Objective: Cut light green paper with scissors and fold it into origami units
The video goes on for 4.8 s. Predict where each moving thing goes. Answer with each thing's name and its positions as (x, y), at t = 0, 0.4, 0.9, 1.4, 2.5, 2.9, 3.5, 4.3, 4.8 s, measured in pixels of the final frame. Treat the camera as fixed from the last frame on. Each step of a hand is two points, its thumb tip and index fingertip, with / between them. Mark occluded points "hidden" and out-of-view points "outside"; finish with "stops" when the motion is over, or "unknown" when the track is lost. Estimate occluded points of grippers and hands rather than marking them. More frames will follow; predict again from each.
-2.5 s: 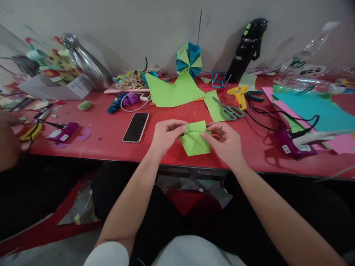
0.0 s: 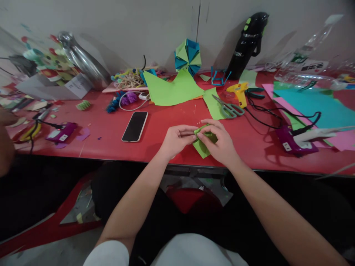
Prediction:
light green folded origami paper: (204, 142) (204, 142) (205, 144) (205, 144) (204, 144) (205, 145) (206, 141) (201, 130) (203, 132)
left hand: (201, 137)/(199, 130) (198, 131)/(198, 130) (197, 131)/(198, 127) (200, 136)/(199, 131) (197, 132)/(196, 129) (197, 134)/(199, 131) (200, 137)/(199, 131) (190, 126)/(187, 122) (191, 127)/(188, 123)
right hand: (200, 135)/(200, 135) (200, 134)/(201, 136) (200, 136)/(201, 136) (200, 136)/(201, 137) (199, 138)/(198, 139) (200, 138)/(200, 139) (200, 137)/(204, 127) (213, 123)/(216, 121) (203, 131)/(204, 127)

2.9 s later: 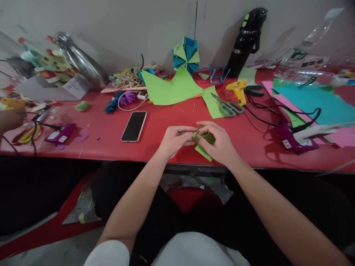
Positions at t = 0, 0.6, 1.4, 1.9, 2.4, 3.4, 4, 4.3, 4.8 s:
light green folded origami paper: (204, 144) (205, 140) (199, 129) (201, 131) (199, 128) (210, 140) (203, 128) (203, 127) (205, 123)
left hand: (196, 133)/(197, 130) (199, 136)/(198, 130) (188, 125)/(185, 121) (190, 126)/(187, 122) (187, 123)/(184, 121) (187, 139)/(201, 135) (197, 136)/(195, 139) (192, 131)/(195, 137) (194, 134)/(195, 138)
right hand: (198, 137)/(199, 138) (199, 136)/(202, 126) (211, 122)/(214, 119) (202, 129)/(202, 126) (207, 124)/(206, 123) (202, 140)/(199, 136) (207, 139)/(198, 134) (207, 140)/(195, 135) (202, 140)/(190, 137)

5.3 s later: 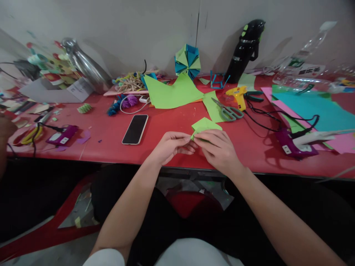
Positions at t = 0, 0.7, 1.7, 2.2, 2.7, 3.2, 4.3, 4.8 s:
light green folded origami paper: (206, 128) (203, 126) (202, 126) (208, 126) (198, 123) (201, 132) (204, 127) (200, 123)
left hand: (193, 139)/(195, 141) (192, 133)/(191, 138) (185, 132)/(185, 138) (191, 134)/(191, 139) (183, 129)/(184, 133) (191, 138)/(191, 143) (187, 130)/(186, 137) (186, 128)/(185, 133)
right hand: (204, 144)/(191, 142) (207, 136)/(214, 118) (213, 130)/(214, 137) (205, 133)/(205, 129) (211, 128)/(209, 130) (187, 156)/(188, 135) (220, 127)/(214, 126) (212, 131)/(211, 133)

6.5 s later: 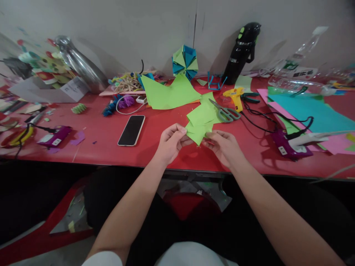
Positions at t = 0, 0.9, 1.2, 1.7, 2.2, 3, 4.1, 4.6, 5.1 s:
light green folded origami paper: (200, 124) (196, 125) (195, 125) (200, 128) (199, 128) (199, 130) (196, 135) (195, 135) (199, 132)
left hand: (187, 129)/(182, 135) (193, 134)/(191, 140) (187, 130)/(182, 134) (185, 131)/(182, 136) (184, 130)/(181, 135) (182, 130)/(179, 136) (190, 133)/(188, 138) (188, 137)/(185, 138) (174, 129)/(171, 128)
right hand: (206, 132)/(211, 138) (197, 143)/(197, 124) (210, 131)/(203, 129) (214, 127)/(217, 125) (212, 128)/(215, 121) (210, 135)/(213, 127) (205, 137)/(209, 133) (205, 137)/(209, 132) (210, 136)/(214, 130)

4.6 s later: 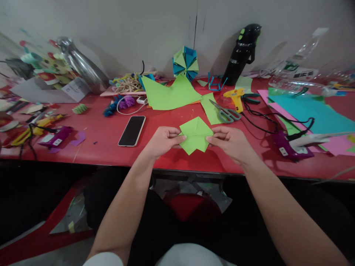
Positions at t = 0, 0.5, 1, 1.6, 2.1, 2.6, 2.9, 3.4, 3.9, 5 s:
light green folded origami paper: (196, 136) (200, 133) (196, 136) (197, 134) (203, 136) (199, 132) (191, 127) (194, 136) (191, 134) (193, 143)
left hand: (188, 137)/(185, 139) (174, 130)/(172, 128) (192, 137)/(190, 136) (190, 136)/(187, 131) (198, 141)/(195, 134) (194, 136)/(190, 131) (186, 132)/(182, 126) (184, 139)/(182, 123) (188, 134)/(185, 125) (199, 142)/(196, 134)
right hand: (206, 137)/(210, 132) (210, 136)/(214, 130) (205, 139)/(209, 133) (207, 136)/(210, 130) (199, 140)/(201, 131) (213, 128)/(216, 124) (230, 121)/(232, 119) (210, 138)/(205, 133) (210, 140)/(205, 123) (199, 146)/(200, 138)

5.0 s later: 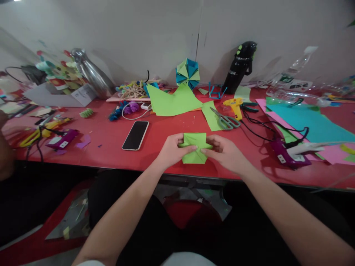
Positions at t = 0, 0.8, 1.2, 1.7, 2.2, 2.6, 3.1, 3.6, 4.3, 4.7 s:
light green folded origami paper: (195, 148) (201, 151) (201, 151) (201, 149) (200, 152) stops
left hand: (200, 147)/(197, 139) (197, 148)/(195, 141) (197, 148)/(198, 139) (200, 146)/(198, 137) (199, 144)/(198, 140) (198, 141)/(198, 140) (199, 143)/(198, 139) (194, 145)/(200, 143) (196, 147)/(193, 143) (192, 145)/(191, 147)
right hand: (200, 151)/(202, 144) (206, 150)/(205, 139) (206, 148)/(207, 140) (204, 145)/(207, 143) (201, 145)/(205, 144) (202, 145)/(202, 141) (202, 145)/(204, 142) (206, 147)/(207, 147) (204, 146)/(205, 146) (207, 148)/(205, 151)

